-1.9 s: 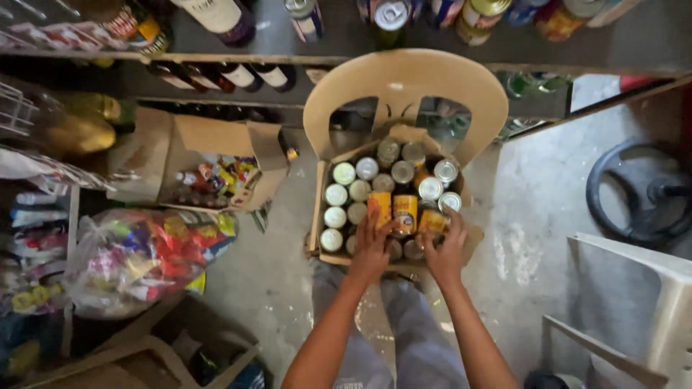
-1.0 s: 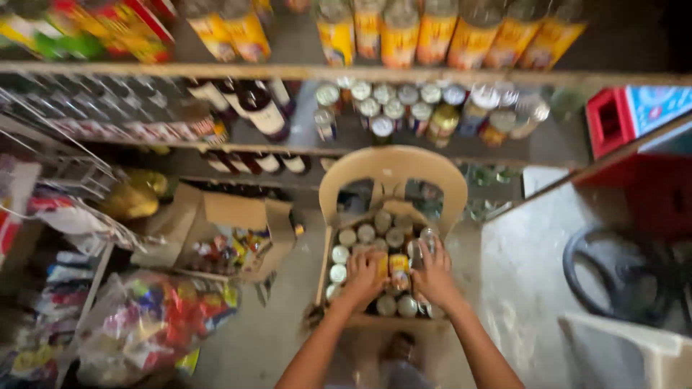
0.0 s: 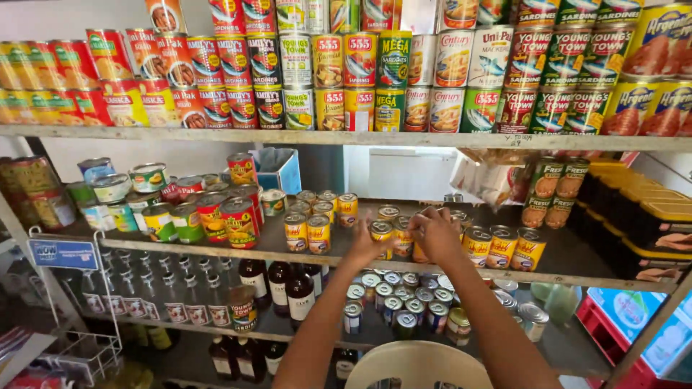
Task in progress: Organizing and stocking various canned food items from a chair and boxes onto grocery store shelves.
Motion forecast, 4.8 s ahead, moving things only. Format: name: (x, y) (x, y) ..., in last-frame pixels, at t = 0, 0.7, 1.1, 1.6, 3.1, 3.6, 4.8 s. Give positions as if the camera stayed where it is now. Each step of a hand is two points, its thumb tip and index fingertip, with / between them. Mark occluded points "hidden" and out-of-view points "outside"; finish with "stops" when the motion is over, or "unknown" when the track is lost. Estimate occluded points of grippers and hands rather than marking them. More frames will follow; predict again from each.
yellow Wow Ulam can: (381, 239) (381, 247) (359, 231) (362, 248) (378, 246) stops
yellow Wow Ulam can: hidden hidden (431, 222) (440, 215) (572, 200) (608, 258) (593, 259)
left hand: (396, 241)/(371, 214) (406, 222)/(409, 207) (378, 217)/(376, 201) (394, 238)/(380, 207) (589, 205)/(573, 176) (565, 267)/(548, 230) (449, 253)/(444, 223)
right hand: (408, 237)/(412, 226) (418, 223)/(415, 214) (422, 222)/(432, 204) (439, 213)/(447, 204) (560, 228)/(576, 190) (609, 270)/(611, 235) (465, 247)/(457, 223)

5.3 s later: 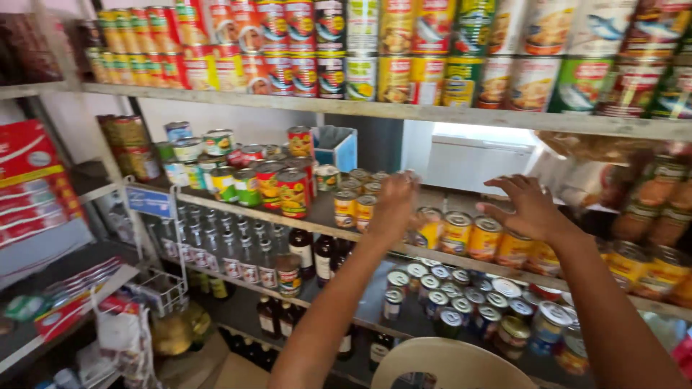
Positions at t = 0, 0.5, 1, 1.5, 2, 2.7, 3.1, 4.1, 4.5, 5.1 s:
yellow Wow Ulam can: (346, 210) (353, 210) (357, 216) (386, 219) (462, 384) outside outside outside stops
yellow Wow Ulam can: (367, 214) (374, 218) (383, 223) stops
left hand: (435, 227)/(416, 179) (367, 224)/(369, 199) (369, 219)/(361, 192) (401, 231)/(378, 200) (445, 362)/(448, 361) outside outside (416, 331)/(405, 300) (389, 246)/(380, 220) (392, 237)/(375, 214)
right hand: (480, 214)/(485, 187) (379, 218)/(382, 196) (383, 227)/(390, 202) (390, 256)/(406, 198) outside/(466, 353) outside outside (429, 351)/(425, 320) (398, 262)/(393, 231) (383, 274)/(379, 258)

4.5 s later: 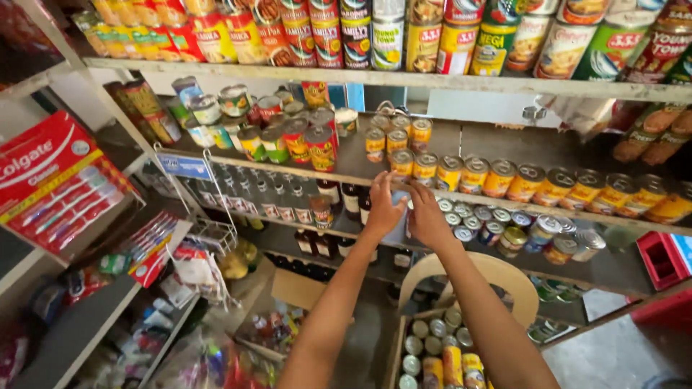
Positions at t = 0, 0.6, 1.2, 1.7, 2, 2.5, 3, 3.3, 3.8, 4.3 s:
yellow Wow Ulam can: (401, 165) (395, 169) (427, 273) outside (447, 367) (417, 325) (422, 346) stops
yellow Wow Ulam can: (425, 169) (425, 169) (425, 169) (425, 169) (425, 169) (425, 169) (425, 169) (425, 169) (425, 169) (407, 175)
left hand: (404, 197)/(394, 171) (405, 183)/(387, 161) (435, 290)/(419, 266) outside outside/(412, 372) outside/(421, 369) outside/(421, 370) (425, 370)/(419, 342) (416, 205)/(406, 177) (421, 180)/(403, 158)
right hand: (415, 213)/(409, 183) (399, 223)/(394, 207) (447, 288)/(441, 275) outside (438, 375)/(459, 355) (412, 328)/(420, 312) (432, 343)/(438, 323) (431, 346)/(431, 323) (421, 213)/(417, 190) (417, 213)/(420, 187)

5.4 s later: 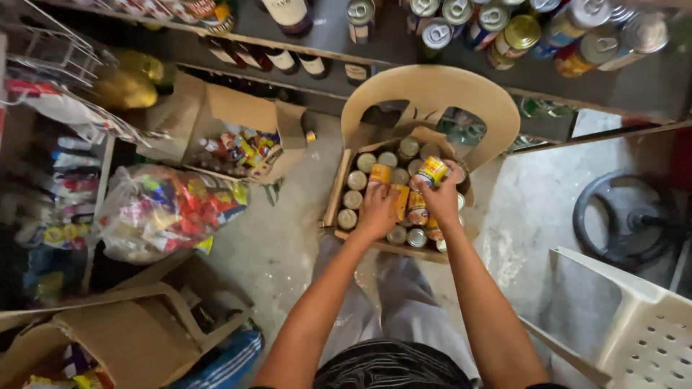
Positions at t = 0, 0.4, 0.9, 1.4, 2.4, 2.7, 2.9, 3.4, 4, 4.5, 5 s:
yellow Wow Ulam can: (430, 173) (411, 157) (406, 158) (419, 174) stops
yellow Wow Ulam can: hidden hidden hidden hidden outside outside outside (458, 85) (463, 159) (452, 157) (448, 161)
left hand: (395, 209)/(397, 189) (389, 217)/(402, 194) (387, 215)/(401, 193) (392, 220)/(395, 189) outside outside outside (471, 99)/(452, 58) (433, 192)/(435, 172) (433, 196)/(438, 163) (430, 202)/(434, 174)
right hand: (416, 179)/(445, 160) (404, 164)/(431, 137) (402, 169)/(418, 138) (410, 175)/(429, 152) outside outside outside (453, 125)/(491, 63) (457, 166)/(483, 140) (449, 156)/(468, 138) (447, 156)/(468, 135)

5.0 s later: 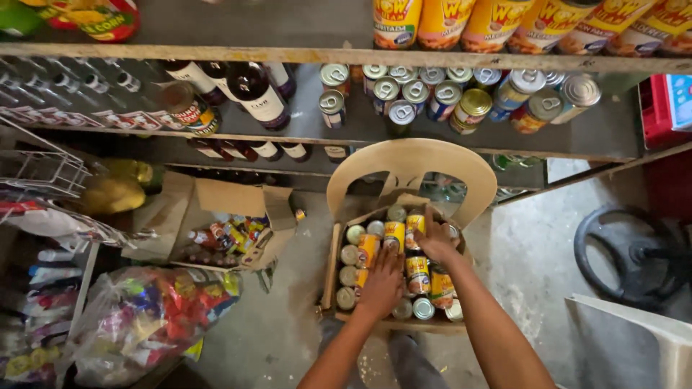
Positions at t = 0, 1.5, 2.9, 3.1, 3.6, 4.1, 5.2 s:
yellow Wow Ulam can: (415, 231) hidden (411, 296) stops
yellow Wow Ulam can: (396, 22) outside (392, 226) (371, 256) (361, 249) (373, 232) hidden
left hand: (401, 281)/(399, 252) (431, 3)/outside (401, 265)/(370, 221) (383, 287)/(355, 248) (369, 269)/(343, 240) (379, 241)/(363, 218) (406, 229)/(403, 190)
right hand: (411, 228)/(428, 204) (491, 164)/(487, 118) (384, 266)/(388, 245) (376, 279)/(377, 261) (391, 272)/(387, 260) (396, 267)/(394, 238) (410, 227)/(407, 197)

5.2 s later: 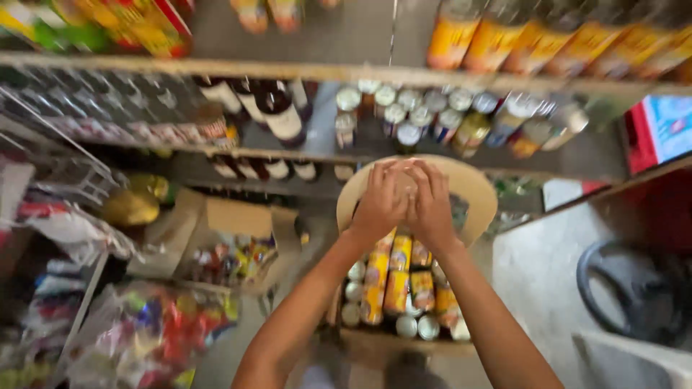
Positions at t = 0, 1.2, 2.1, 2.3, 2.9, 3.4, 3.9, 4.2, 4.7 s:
yellow Wow Ulam can: (452, 35) (416, 29) (432, 250) (452, 263) (452, 302) (437, 317) (439, 319) hidden hidden
yellow Wow Ulam can: (448, 306) (448, 306) (448, 306) (448, 306) (437, 308) (426, 323) (423, 322) hidden hidden
left hand: (409, 194)/(407, 162) (434, 56)/(395, 23) (419, 280)/(412, 239) (403, 316)/(398, 281) (434, 315)/(438, 288) (421, 345)/(426, 302) (404, 339)/(417, 314) (437, 305)/(432, 275) (452, 128)/(470, 60)
right hand: (411, 192)/(410, 167) (442, 144)/(427, 115) (419, 262)/(430, 232) (441, 265)/(458, 248) (447, 291)/(453, 282) (435, 315)/(445, 291) (438, 327)/(451, 300) (435, 296)/(448, 267) (485, 145)/(485, 103)

